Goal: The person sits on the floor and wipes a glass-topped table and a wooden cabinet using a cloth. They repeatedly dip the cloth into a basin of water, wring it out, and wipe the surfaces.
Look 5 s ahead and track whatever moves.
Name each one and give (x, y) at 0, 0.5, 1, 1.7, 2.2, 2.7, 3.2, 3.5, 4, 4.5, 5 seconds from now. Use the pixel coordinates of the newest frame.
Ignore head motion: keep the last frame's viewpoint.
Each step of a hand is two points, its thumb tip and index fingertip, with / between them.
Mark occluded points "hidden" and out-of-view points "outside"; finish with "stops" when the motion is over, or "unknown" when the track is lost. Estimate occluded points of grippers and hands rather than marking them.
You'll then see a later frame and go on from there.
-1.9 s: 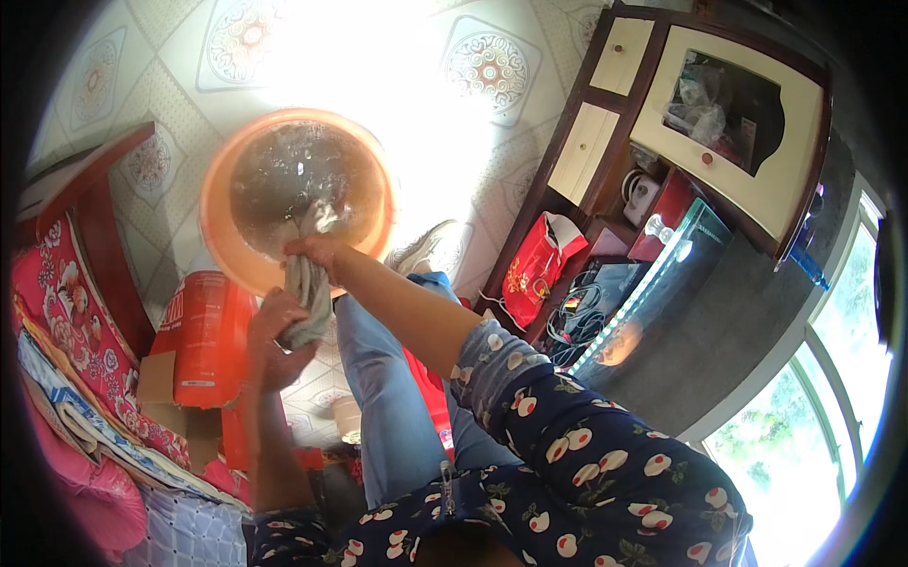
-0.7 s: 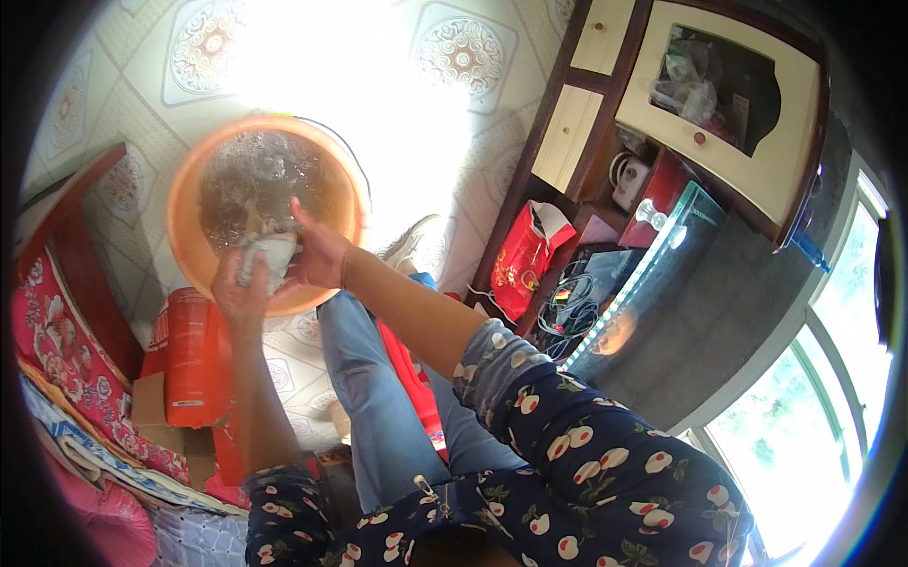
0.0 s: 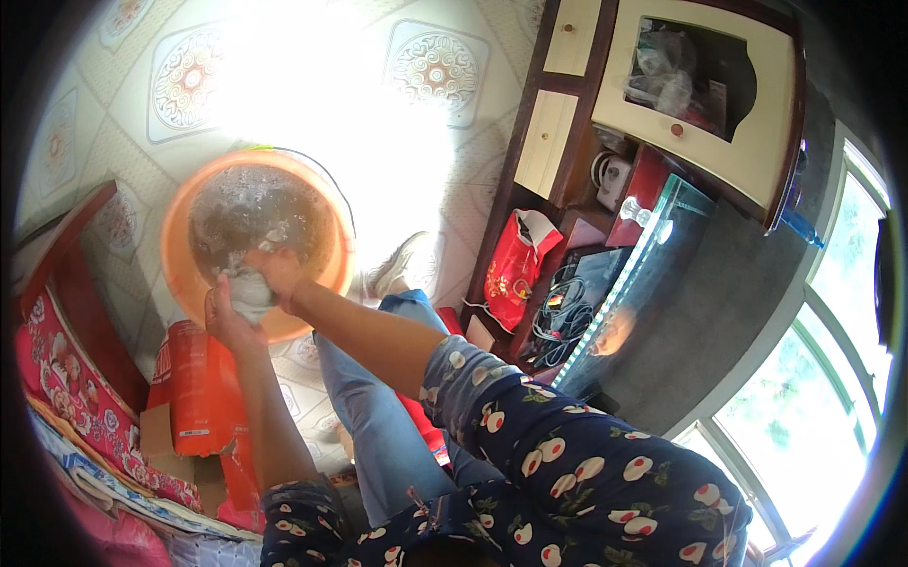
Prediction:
grey cleaning cloth: (248, 292) (238, 309) (250, 309) (255, 266) (265, 317) (206, 303) (199, 263) (210, 279) (263, 272) (308, 326) (338, 434)
left hand: (220, 283)/(225, 277) (200, 305)/(201, 258) (226, 285)/(234, 250) (253, 243)/(254, 236) (250, 270)/(261, 237) (201, 279)/(211, 277) (188, 255)/(182, 252) (212, 247)/(215, 248) (242, 241)/(230, 225) (261, 326)/(232, 292) (277, 461)/(237, 426)
right hand: (245, 258)/(244, 248) (256, 229)/(227, 279) (248, 322)/(241, 327) (246, 292)/(260, 276) (245, 312)/(234, 323) (208, 346)/(209, 330) (201, 309)/(205, 291) (208, 310)/(218, 285) (248, 280)/(257, 272) (306, 328)/(273, 303) (233, 429)/(229, 366)

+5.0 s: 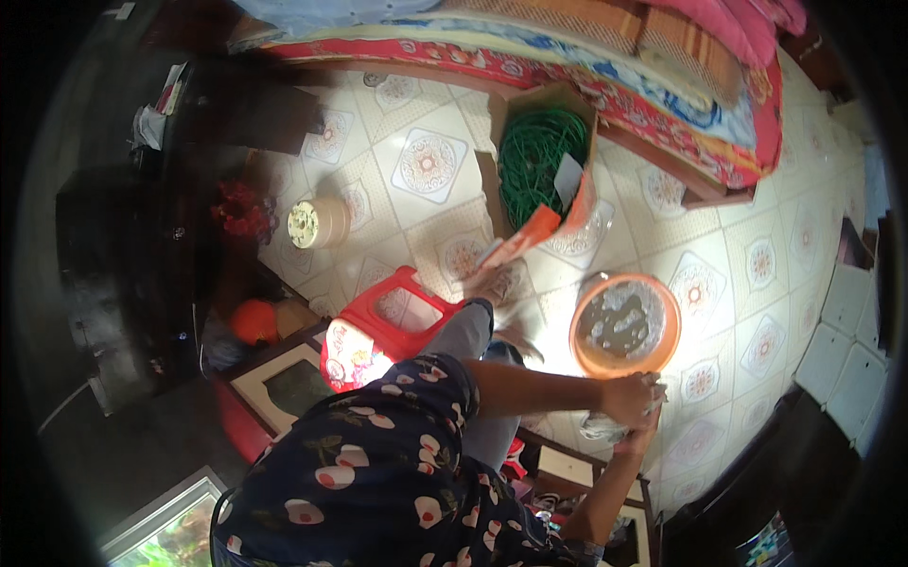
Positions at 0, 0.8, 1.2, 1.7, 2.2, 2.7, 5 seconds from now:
grey cleaning cloth: (613, 420) (667, 397) (670, 418) (649, 403) (623, 385) (592, 363) (590, 529)
small round cream stool with floral top: (318, 223) (318, 223) (318, 223) (318, 223) (316, 227) (314, 228) (735, 400)
left hand: (645, 411)/(656, 396) (482, 316)/(470, 320) (357, 297)/(357, 304) (330, 261)/(329, 265) (314, 236)/(312, 237) (314, 232)/(318, 240) (725, 421)/(737, 396)
right hand: (660, 400)/(653, 382) (711, 382)/(694, 367) (710, 394)/(693, 380) (616, 339)/(602, 359) (570, 266)/(577, 295) (585, 319)/(594, 349) (594, 533)/(597, 524)

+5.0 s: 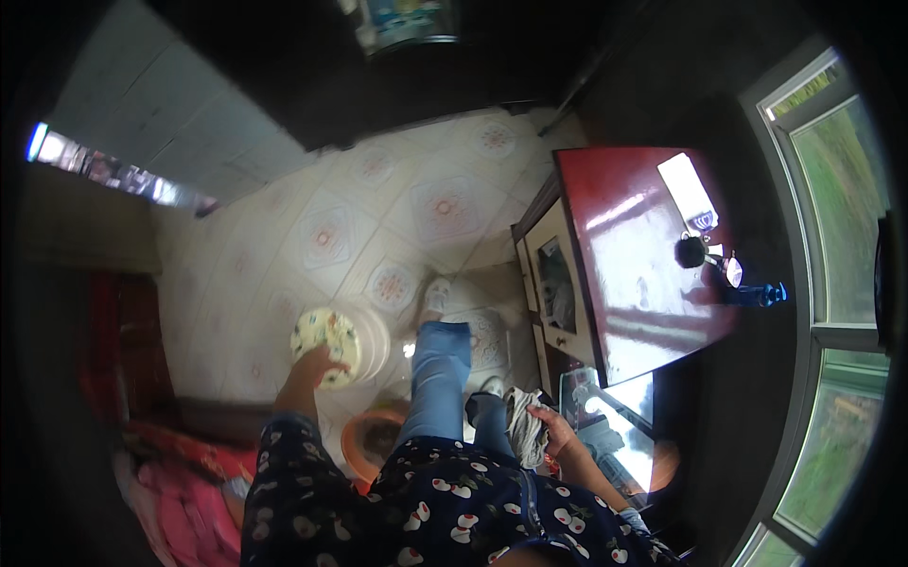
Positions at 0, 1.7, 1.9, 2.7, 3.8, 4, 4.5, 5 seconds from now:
grey cleaning cloth: (526, 425) (507, 346) (514, 335) (506, 326) (503, 366) (516, 378) (577, 369) (602, 356)
small round cream stool with floral top: (340, 344) hidden hidden hidden hidden hidden (458, 363) hidden
left hand: (348, 369)/(332, 361) (499, 243)/(504, 247) (507, 299)/(523, 297) (531, 307)/(537, 324) (489, 369)/(498, 381) (493, 375)/(504, 387) (513, 348)/(517, 353) (506, 339)/(510, 347)
right hand: (534, 410)/(525, 409) (514, 338)/(514, 332) (530, 329)/(524, 322) (499, 366)/(509, 364) (513, 385)/(519, 370) (524, 395)/(531, 378) (577, 376)/(584, 377) (601, 359)/(619, 358)

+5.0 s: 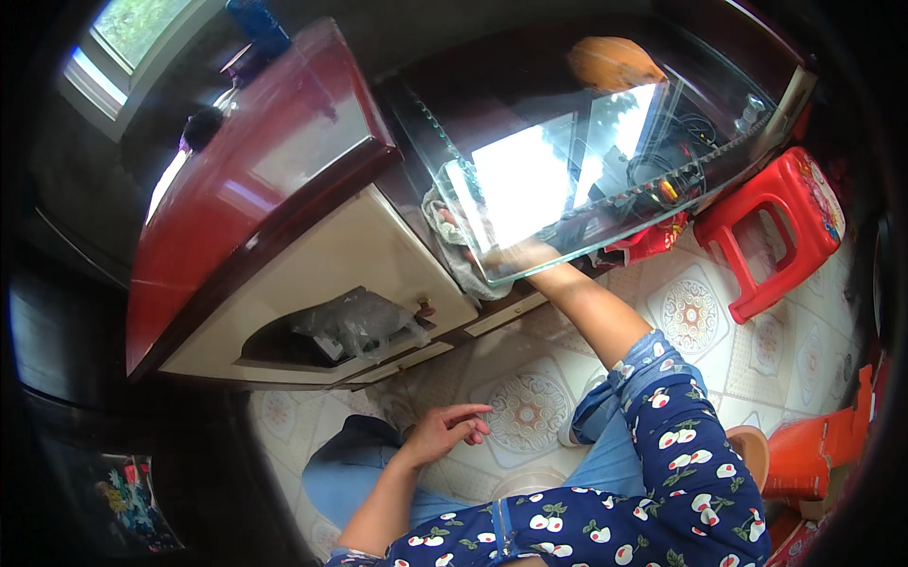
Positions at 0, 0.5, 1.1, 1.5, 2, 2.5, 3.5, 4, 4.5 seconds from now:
grey cleaning cloth: (461, 241) (446, 153) (454, 158) (434, 143) (443, 140) (459, 232) (450, 174) (496, 282) (571, 281)
left hand: (475, 426)/(491, 412) (473, 421)/(485, 408) (471, 431)/(479, 415) (470, 443)/(477, 428) (475, 434)/(480, 423) (488, 433)/(495, 420) (482, 443)/(489, 428) (485, 442)/(493, 429) (490, 443)/(497, 430)
right hand: (468, 241)/(451, 210) (442, 168)/(441, 149) (475, 167)/(462, 147) (422, 146)/(415, 129) (415, 148)/(417, 154) (464, 244)/(466, 216) (426, 181)/(434, 152) (508, 283)/(510, 266) (562, 287)/(575, 275)

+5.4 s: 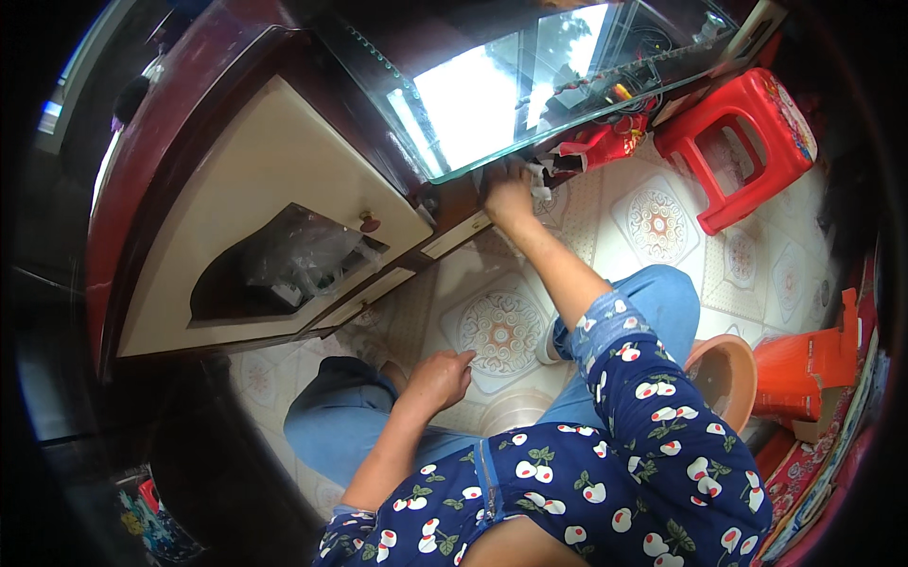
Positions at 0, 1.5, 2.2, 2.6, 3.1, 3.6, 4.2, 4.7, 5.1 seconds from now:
grey cleaning cloth: (522, 181) (474, 235) (519, 174) (500, 236) (508, 204) (515, 196) (527, 241) (622, 58) (561, 56)
right hand: (484, 190)/(485, 174) (477, 216)/(474, 206) (485, 170)/(490, 165) (511, 222)/(512, 205) (533, 183)/(533, 180) (530, 170)/(543, 172) (517, 211)/(523, 212) (667, 1)/(641, 3) (537, 52)/(587, 22)

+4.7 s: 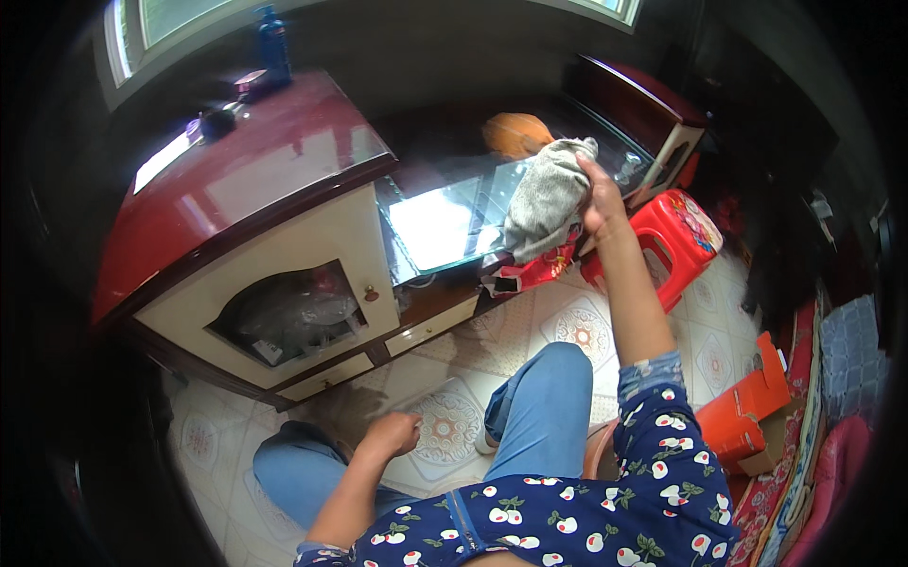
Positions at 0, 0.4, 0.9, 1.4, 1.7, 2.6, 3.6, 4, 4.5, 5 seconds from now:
grey cleaning cloth: (548, 198) (509, 198) (427, 140) (437, 193) (564, 221) (509, 185) (532, 191) (432, 160) (495, 221) (386, 193)
right hand: (580, 156)/(565, 159) (494, 194)/(531, 172) (415, 140)/(439, 120) (447, 195)/(449, 174) (574, 220)/(582, 210) (523, 183)/(505, 169) (540, 171)/(522, 156) (435, 183)/(437, 163) (478, 210)/(478, 193) (428, 207)/(426, 194)

